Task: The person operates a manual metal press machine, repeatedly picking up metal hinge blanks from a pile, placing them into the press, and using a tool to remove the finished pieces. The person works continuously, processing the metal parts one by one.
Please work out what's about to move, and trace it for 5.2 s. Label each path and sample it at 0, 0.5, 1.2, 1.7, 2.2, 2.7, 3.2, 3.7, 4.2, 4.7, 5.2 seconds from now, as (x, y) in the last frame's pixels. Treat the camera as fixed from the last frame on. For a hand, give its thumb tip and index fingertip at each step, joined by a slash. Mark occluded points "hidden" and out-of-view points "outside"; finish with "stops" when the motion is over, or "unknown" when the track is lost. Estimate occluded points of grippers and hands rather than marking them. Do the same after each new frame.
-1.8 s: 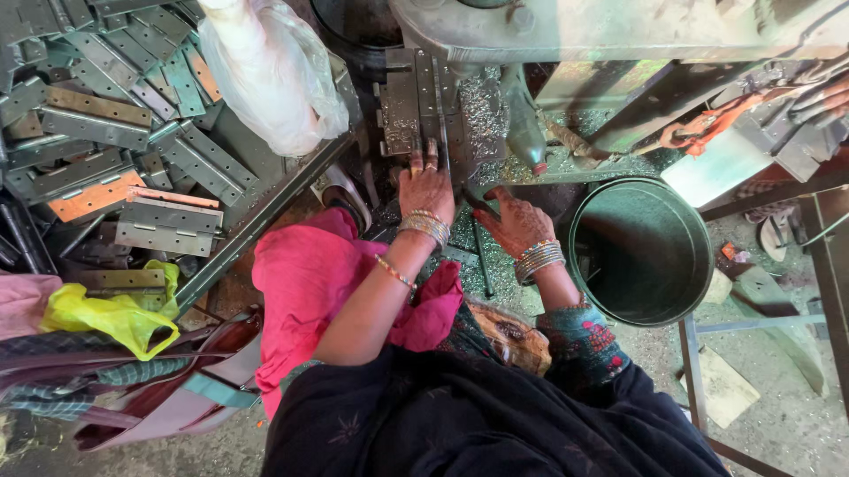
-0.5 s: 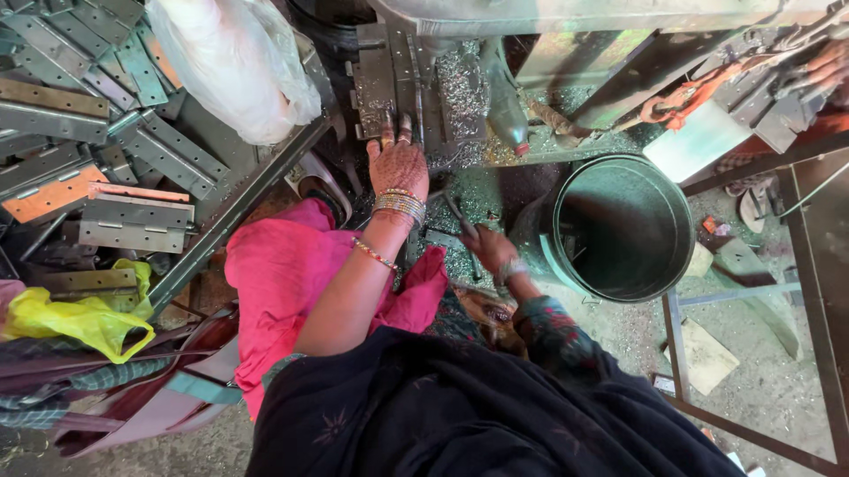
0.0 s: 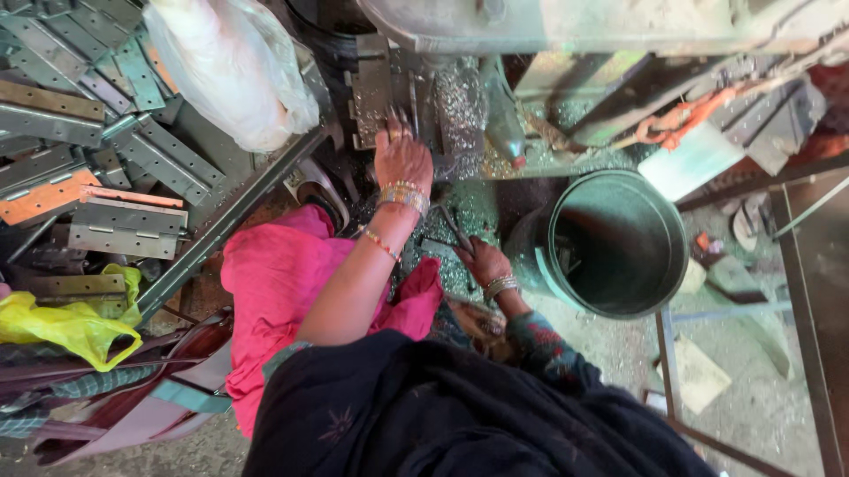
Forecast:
metal press lever handle: (456, 232) (460, 233) (455, 226) (458, 231) (469, 207) (471, 211) (459, 233) (457, 230) (455, 235) (460, 227) (448, 197)
gray steel hinge: (394, 101) (401, 87) (389, 69) (394, 63) (430, 157) (426, 119) (406, 104) (395, 96) (399, 94) (397, 70) (406, 74)
gray steel hinge: (170, 159) (170, 159) (170, 159) (170, 159) (170, 159) (170, 159) (170, 159) (170, 159) (170, 159) (170, 159) (146, 141)
left hand: (422, 150)/(411, 143) (415, 119)/(409, 112) (408, 97)/(403, 90) (413, 100)/(409, 92) (415, 184)/(417, 166) (435, 141)/(426, 133) (420, 150)/(415, 130) (414, 137)/(407, 120) (418, 130)/(414, 122) (411, 106)/(411, 85) (191, 162)/(154, 151)
right hand: (457, 245)/(471, 242) (451, 252)/(467, 252) (457, 242)/(476, 241) (457, 248)/(474, 246) (474, 191)/(485, 181) (479, 194)/(490, 187) (458, 248)/(470, 242) (457, 247)/(471, 243) (453, 251)/(468, 248) (458, 256)/(472, 250) (467, 189)/(476, 179)

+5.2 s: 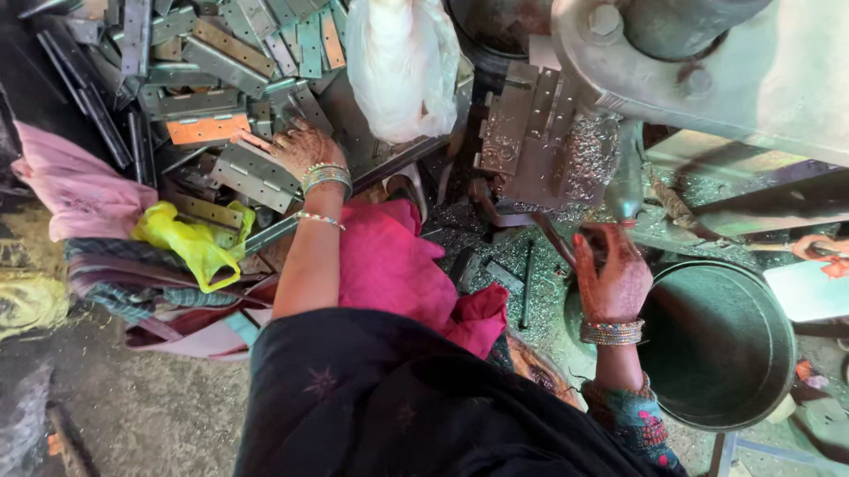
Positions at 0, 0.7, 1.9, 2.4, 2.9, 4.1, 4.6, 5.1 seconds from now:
metal press lever handle: (553, 236) (550, 236) (532, 267) (542, 261) (535, 253) (564, 253) (562, 254) (550, 244)
gray steel hinge: (304, 115) (500, 176) (516, 152) (538, 146) (533, 123) (580, 181) (556, 177) (531, 163)
left hand: (318, 136)/(291, 119) (483, 188)/(477, 172) (520, 192)/(513, 187) (523, 188)/(518, 180) (532, 162)/(526, 154) (547, 184)/(553, 171) (541, 201)/(550, 178) (526, 190)/(525, 172)
right hand: (577, 235)/(588, 227) (572, 233)/(586, 228) (529, 286)/(544, 290) (534, 287)/(550, 290) (538, 276)/(553, 279) (581, 245)/(591, 238) (578, 249)/(585, 243) (559, 255)/(574, 247)

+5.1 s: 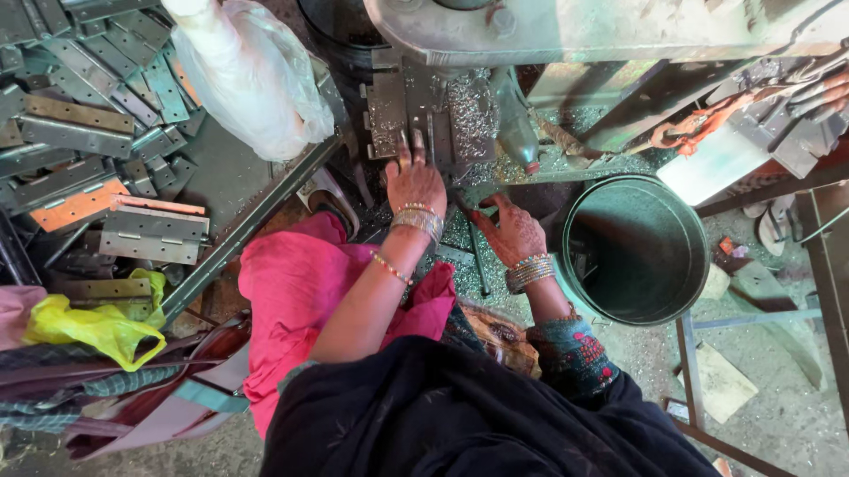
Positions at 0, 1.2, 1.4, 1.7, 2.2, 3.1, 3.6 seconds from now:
metal press lever handle: (466, 208) (465, 237) (469, 229) (464, 226) (473, 236) (465, 187) (463, 196)
gray steel hinge: (423, 136) (416, 104) (420, 98) (414, 82) (426, 78) stops
gray steel hinge: (154, 236) (154, 236) (154, 236) (154, 236) (154, 236) (141, 191) (396, 158)
left hand: (431, 165)/(427, 148) (432, 142)/(428, 121) (428, 146)/(420, 139) (426, 123)/(417, 116) (419, 129)/(420, 104) (193, 206)/(189, 193) (384, 156)/(394, 131)
right hand: (475, 216)/(488, 204) (466, 259)/(482, 252) (474, 254)/(492, 251) (462, 255)/(476, 254) (470, 257)/(487, 257) (488, 185)/(501, 184) (480, 202)/(500, 196)

